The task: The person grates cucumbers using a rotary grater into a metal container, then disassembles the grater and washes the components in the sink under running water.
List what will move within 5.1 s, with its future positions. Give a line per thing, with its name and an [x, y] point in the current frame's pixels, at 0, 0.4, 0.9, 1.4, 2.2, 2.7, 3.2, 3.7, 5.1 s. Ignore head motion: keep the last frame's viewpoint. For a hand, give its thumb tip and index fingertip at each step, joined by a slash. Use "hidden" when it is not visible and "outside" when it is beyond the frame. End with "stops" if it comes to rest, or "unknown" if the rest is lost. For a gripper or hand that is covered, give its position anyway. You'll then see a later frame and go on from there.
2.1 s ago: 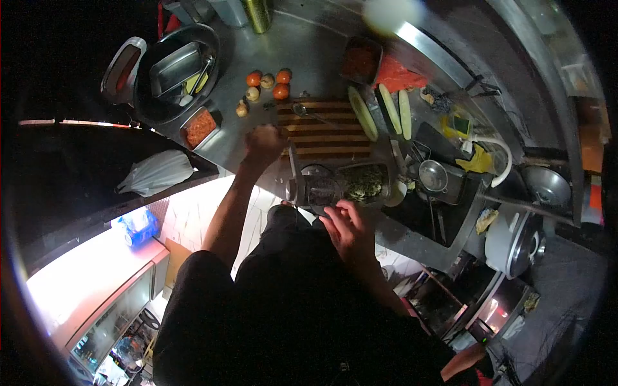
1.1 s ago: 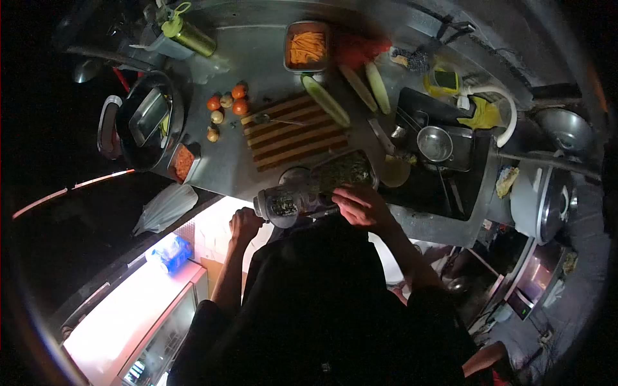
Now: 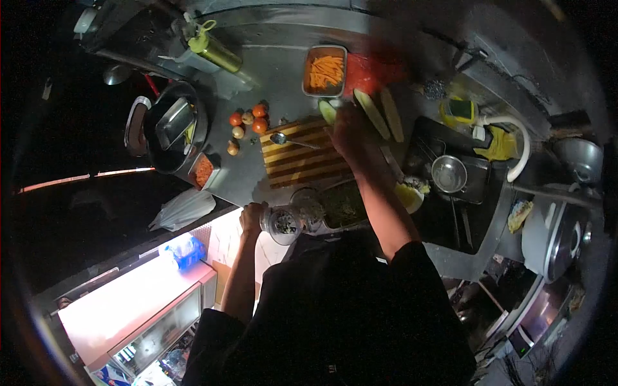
rotary grater crank handle: [263, 217] [269, 219] [274, 215] [278, 213] [275, 212] [272, 195] [269, 240] [247, 228] [275, 241]
cucumber half: [331, 116] [355, 122] [456, 201] [338, 220] [280, 224] [278, 228] [272, 236] stops
left hand: [267, 203]/[262, 209] [265, 202]/[262, 211] [269, 209]/[264, 212] [271, 206]/[269, 205] [268, 204]/[266, 207] [260, 177]/[258, 176] [259, 259]/[256, 251] [243, 218]/[237, 211] [265, 263]/[264, 252]
right hand: [330, 124]/[340, 107] [341, 135]/[353, 120] [433, 194]/[452, 187] [315, 230]/[326, 207] [259, 237]/[254, 221] [253, 229]/[258, 214] [254, 246]/[253, 234] [258, 249]/[255, 237] [268, 254]/[253, 237]

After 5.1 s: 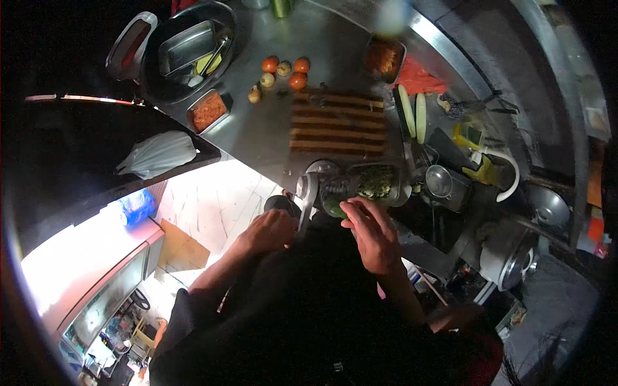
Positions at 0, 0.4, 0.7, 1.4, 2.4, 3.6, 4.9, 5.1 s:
rotary grater crank handle: [305, 210] [310, 181] [291, 192] [280, 192] [279, 182] hidden hidden hidden
cucumber half: [337, 207] [342, 207] [342, 204] [362, 204] [366, 207] [343, 208] stops
left hand: [289, 234]/[289, 222] [305, 164]/[302, 155] [285, 212]/[281, 210] [275, 203]/[272, 201] [285, 195]/[279, 188] [326, 216]/[342, 203] stops
right hand: [346, 225]/[344, 205] [355, 220]/[349, 203] [353, 220]/[350, 201] [352, 229]/[355, 211] [354, 232]/[357, 217] [366, 198]/[372, 185] [372, 190]/[380, 181] [373, 194]/[381, 185]

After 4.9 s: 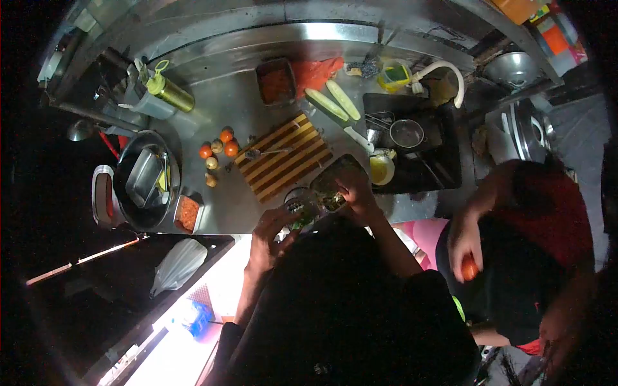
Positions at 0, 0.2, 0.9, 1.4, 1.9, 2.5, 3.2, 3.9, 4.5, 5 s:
rotary grater crank handle: hidden hidden hidden [271, 232] [264, 199] [277, 221] [273, 203] [266, 224] [271, 216] [280, 223]
cucumber half: [300, 221] [301, 219] [298, 219] [286, 221] [287, 227] [290, 219] [285, 219] [290, 223] hidden hidden
left hand: [294, 233]/[294, 215] [293, 233]/[294, 214] [292, 235]/[290, 217] [265, 231]/[267, 226] [242, 182]/[241, 180] [266, 215]/[261, 215] [253, 196]/[247, 187] [257, 217]/[250, 205] [251, 206]/[247, 195] [266, 221]/[263, 218]
right hand: [338, 187]/[336, 176] [337, 190]/[337, 179] [342, 196]/[337, 184] [299, 230]/[293, 220] [303, 228]/[292, 224] [306, 208]/[297, 208] [302, 218]/[291, 214] [304, 222]/[294, 222] [295, 222]/[292, 221] [294, 224]/[295, 225]

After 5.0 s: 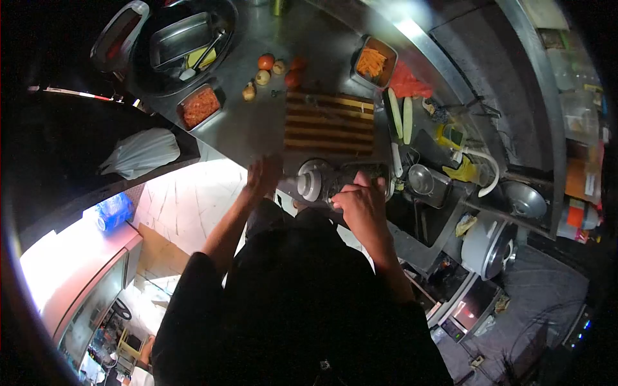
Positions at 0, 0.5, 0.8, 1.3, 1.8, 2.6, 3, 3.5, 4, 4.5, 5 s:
rotary grater crank handle: [289, 180] [308, 157] [309, 157] [319, 186] [293, 195] [318, 202] [287, 187] [326, 181] [280, 175] [299, 210] [246, 190]
left hand: [277, 171]/[275, 166] [291, 130]/[290, 121] [297, 128]/[292, 119] [314, 168]/[313, 160] [279, 194]/[273, 199] [303, 206]/[292, 224] [279, 185]/[273, 186] [317, 170]/[306, 182] [278, 156]/[271, 156] [284, 205]/[280, 216] [260, 193]/[254, 186]
right hand: [339, 202]/[338, 203] [352, 197]/[355, 172] [343, 199]/[347, 170] [339, 200]/[344, 173] [344, 214]/[351, 169] [342, 198]/[343, 172] [341, 196]/[339, 165] [374, 180]/[362, 166] [394, 192]/[393, 188] [393, 199]/[395, 192] [371, 208]/[370, 193]

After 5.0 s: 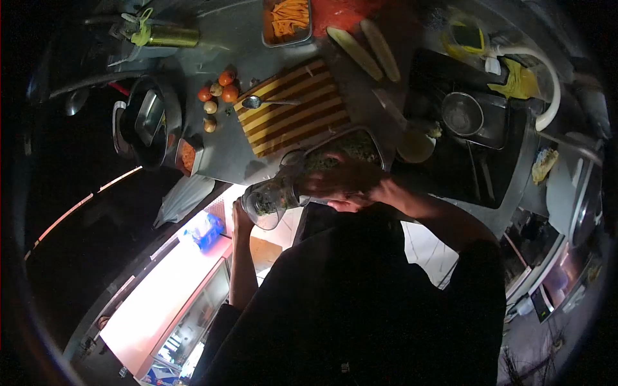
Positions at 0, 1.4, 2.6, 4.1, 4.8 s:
rotary grater crank handle: [242, 206] [239, 201] [241, 201] [248, 198] [267, 190]
cucumber half: [354, 53] [354, 53] [354, 53] [336, 47] hidden
left hand: [255, 203]/[251, 198] [254, 196]/[251, 200] [256, 197]/[253, 196] [247, 205]/[244, 201] [262, 192]/[260, 189]
right hand: [330, 204]/[307, 193] [325, 183]/[306, 168] [362, 175]/[349, 165] [342, 50]/[335, 29] [351, 118]/[351, 90]

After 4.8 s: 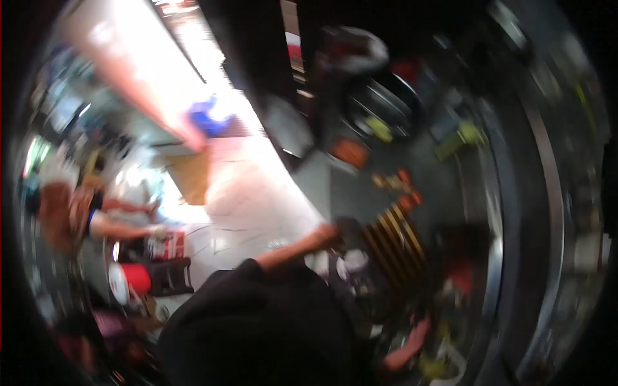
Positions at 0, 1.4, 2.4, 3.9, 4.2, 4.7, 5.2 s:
rotary grater crank handle: [340, 249] [374, 263] [338, 262] [358, 234] [323, 258] [355, 267] [359, 227]
left hand: [338, 246]/[337, 241] [388, 251]/[391, 247] [329, 251]/[330, 246] [376, 212]/[379, 209] [310, 266]/[309, 257] [348, 264]/[348, 260] [366, 213]/[372, 205]
right hand: [422, 311]/[430, 303] [397, 303]/[408, 291] [388, 303]/[400, 290] [369, 301]/[387, 294] [366, 297]/[385, 291] [361, 298]/[382, 293] [360, 294]/[371, 293]

